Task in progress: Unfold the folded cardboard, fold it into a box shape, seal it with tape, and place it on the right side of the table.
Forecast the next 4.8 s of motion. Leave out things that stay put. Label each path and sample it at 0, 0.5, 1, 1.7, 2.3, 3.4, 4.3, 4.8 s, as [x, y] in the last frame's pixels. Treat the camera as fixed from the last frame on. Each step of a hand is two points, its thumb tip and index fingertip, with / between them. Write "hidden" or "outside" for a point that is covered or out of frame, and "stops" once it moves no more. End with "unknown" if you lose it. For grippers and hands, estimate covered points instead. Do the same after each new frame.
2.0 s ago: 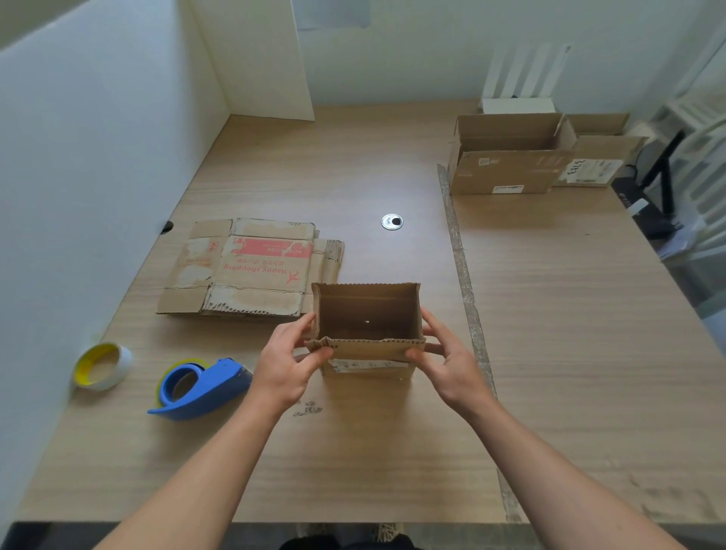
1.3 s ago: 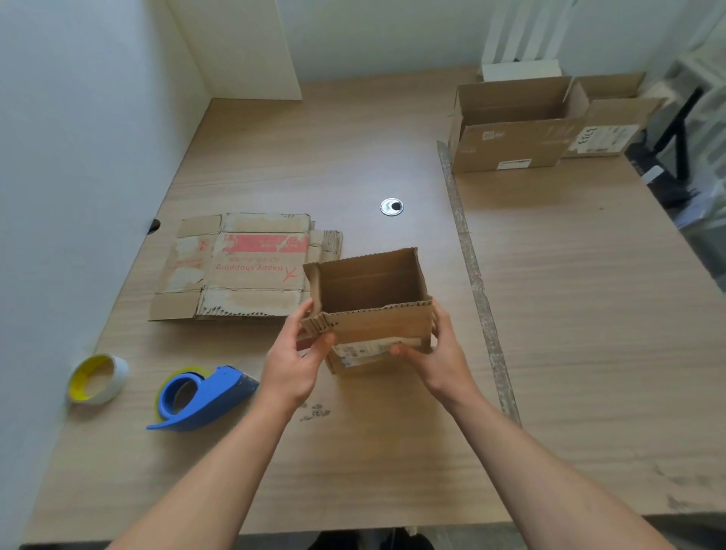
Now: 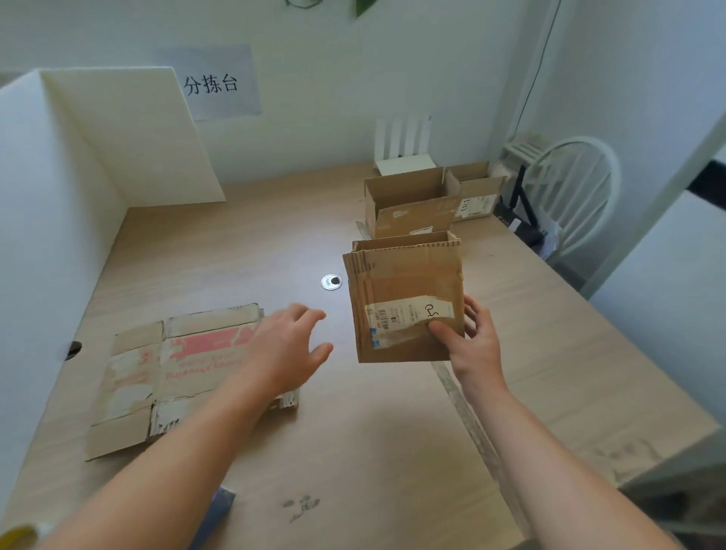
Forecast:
small cardboard box with torn white label: [406, 298] [501, 247] [502, 224] [501, 229] [495, 221] [491, 216] stops
left hand: [332, 337]/[324, 306] [438, 264]/[427, 249] [473, 232]/[460, 227] [493, 232]/[478, 215] [491, 229]/[477, 212] [421, 294]/[406, 277] [186, 429]/[168, 409] [121, 407]/[116, 394]
right hand: [431, 321]/[457, 295] [530, 255]/[551, 235] [535, 224]/[546, 209] [526, 228]/[533, 213] [522, 219]/[528, 209] [474, 275]/[467, 269] [272, 380]/[278, 367] [229, 367]/[241, 360]

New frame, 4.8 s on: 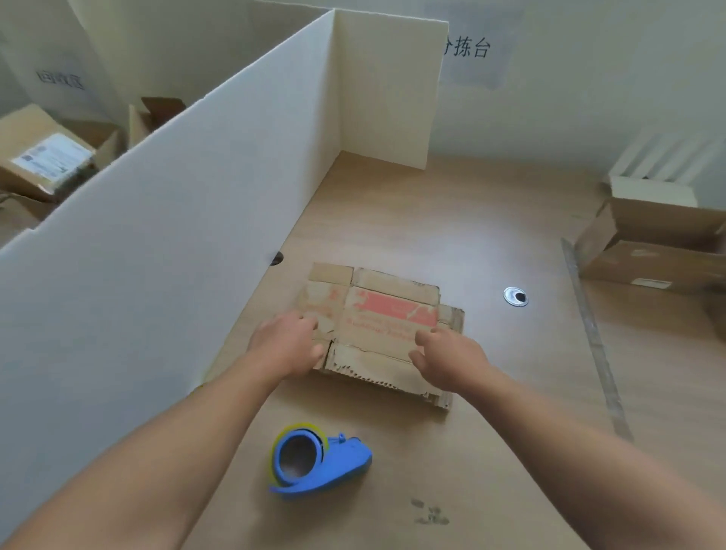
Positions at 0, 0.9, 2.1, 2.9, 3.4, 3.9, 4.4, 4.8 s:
cardboard box with red print: [372, 327] [392, 343] [500, 450] [497, 451] [522, 461] [469, 478] [467, 482] [471, 485]
left hand: [319, 337]/[315, 321] [357, 326]/[330, 299] [478, 474]/[471, 420] [476, 434]/[476, 415] [492, 442]/[487, 410] [436, 458]/[432, 433] [407, 449]/[399, 416] [336, 473]/[338, 418]
right hand: [413, 346]/[420, 343] [443, 342]/[453, 338] [593, 483]/[608, 443] [582, 454]/[583, 421] [607, 462]/[606, 425] [531, 468]/[519, 443] [467, 467]/[467, 445] [467, 466]/[466, 448]

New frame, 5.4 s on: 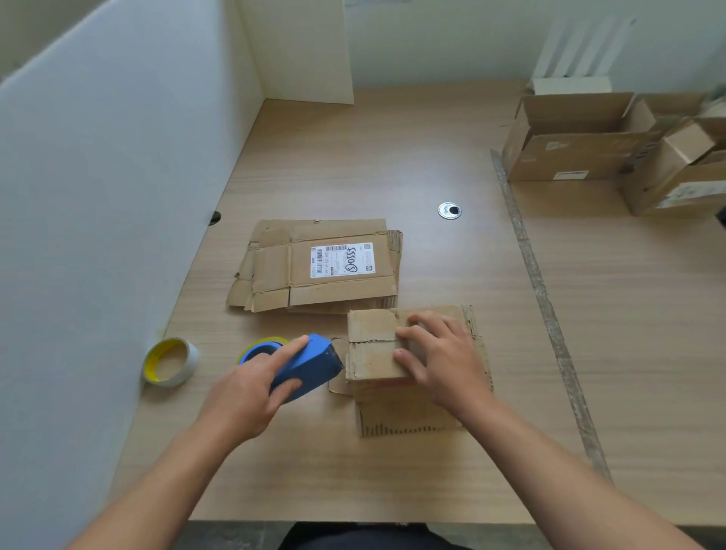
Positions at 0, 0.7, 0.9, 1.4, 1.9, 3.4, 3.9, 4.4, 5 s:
cardboard box with red print: [408, 366] [408, 367] [412, 368] [424, 374] [424, 374] [424, 374] [428, 375] [421, 367] [404, 360]
blue tape dispenser: [293, 365] [288, 333] [348, 332] [401, 337] [413, 335] [425, 329] [429, 330] [378, 328] [293, 308]
left hand: [294, 373]/[297, 328] [280, 359]/[300, 310] [327, 348]/[350, 310] [360, 351]/[390, 318] [379, 348]/[405, 313] [380, 344]/[410, 311] [380, 345]/[412, 309] [338, 327]/[376, 296] [294, 320]/[337, 297]
right hand: [399, 349]/[400, 336] [398, 344]/[398, 327] [413, 326]/[410, 293] [432, 329]/[435, 339] [455, 333]/[461, 342] [485, 339]/[494, 339] [451, 357]/[450, 313] [454, 354]/[445, 322] [456, 354]/[445, 318]

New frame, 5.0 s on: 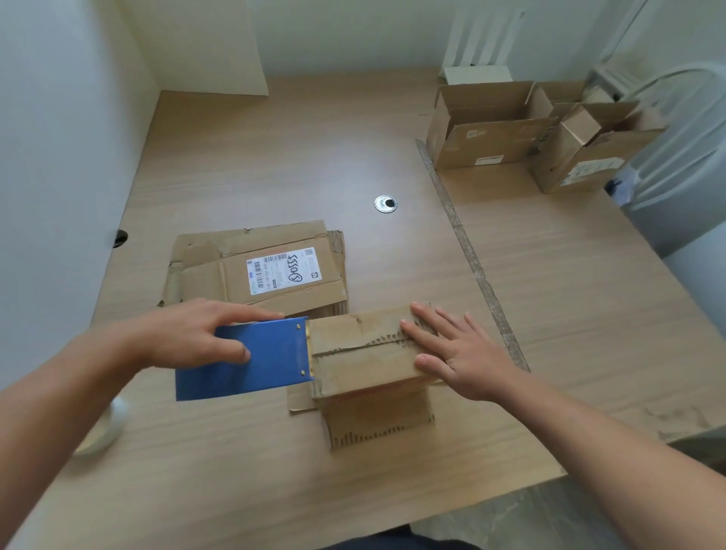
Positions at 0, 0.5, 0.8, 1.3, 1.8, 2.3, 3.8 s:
cardboard box with red print: [370, 372] [363, 369] [363, 367] [362, 365] [361, 366] [380, 351] [382, 343]
blue tape dispenser: [247, 358] [211, 370] [231, 376] [254, 377] [267, 385] [242, 371] [280, 383]
left hand: [245, 355]/[289, 319] [211, 368]/[256, 342] [230, 371]/[272, 349] [256, 369]/[293, 347] [274, 366]/[293, 331] [242, 363]/[260, 317] [267, 386]/[310, 337]
right hand: [420, 355]/[404, 321] [415, 351]/[396, 323] [413, 351]/[395, 327] [324, 372]/[335, 327] [322, 371]/[334, 324] [354, 380]/[358, 355] [400, 367]/[408, 386]

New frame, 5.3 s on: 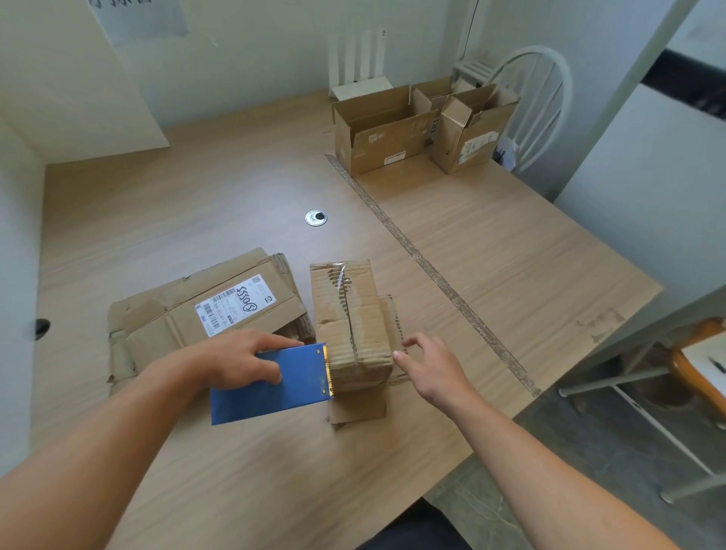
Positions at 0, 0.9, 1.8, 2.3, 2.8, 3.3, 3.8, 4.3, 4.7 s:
cardboard box with red print: [354, 335] [353, 326] [354, 316] [351, 315] [356, 313] [355, 318] [354, 333] [388, 329] [412, 303]
blue tape dispenser: [272, 383] [274, 377] [263, 366] [263, 360] [289, 348] [265, 353] [255, 351] [261, 351] [279, 359]
left hand: [282, 374]/[312, 347] [285, 367]/[312, 336] [263, 364]/[297, 329] [270, 349]/[291, 317] [282, 340]/[297, 305] [263, 351]/[265, 307] [245, 349]/[244, 304] [252, 349]/[241, 304] [270, 361]/[251, 315]
right hand: [396, 349]/[400, 345] [373, 354]/[396, 360] [363, 345]/[352, 315] [361, 342]/[350, 311] [324, 352]/[349, 327] [327, 347]/[344, 318] [349, 369]/[336, 297] [390, 349]/[362, 290] [390, 328]/[355, 296]

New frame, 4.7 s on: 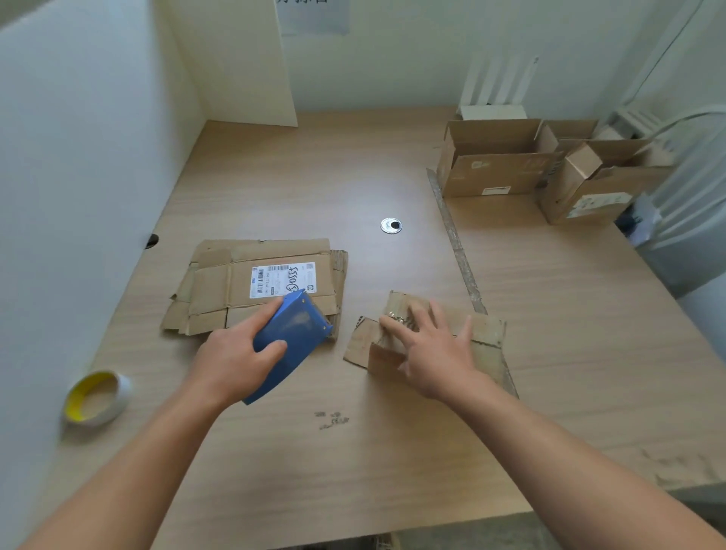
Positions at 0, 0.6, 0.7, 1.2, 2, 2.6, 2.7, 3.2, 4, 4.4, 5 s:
cardboard box with red print: [437, 342] [410, 353] [396, 352] [392, 344] [410, 347] [410, 347] [410, 347] [410, 347] [408, 344] [404, 337] [398, 335]
blue tape dispenser: [286, 340] [299, 353] [300, 356] [297, 358] [346, 346] [323, 383] [321, 382] [324, 376] [323, 373] [328, 371] [310, 380]
left hand: [277, 338]/[279, 292] [293, 349]/[295, 301] [292, 352]/[294, 304] [289, 359]/[296, 308] [338, 374]/[361, 328] [314, 382]/[345, 332] [323, 378]/[356, 339] [336, 362]/[366, 345] [337, 360]/[362, 336] [340, 359]/[365, 330] [311, 375]/[342, 339]
right hand: [404, 358]/[382, 312] [402, 392]/[378, 354] [399, 402]/[384, 352] [419, 386]/[387, 348] [388, 337]/[383, 332] [462, 355]/[472, 373] [462, 361]/[467, 381] [447, 367]/[447, 385] [427, 376]/[445, 387] [409, 370]/[388, 329] [398, 368]/[386, 335]

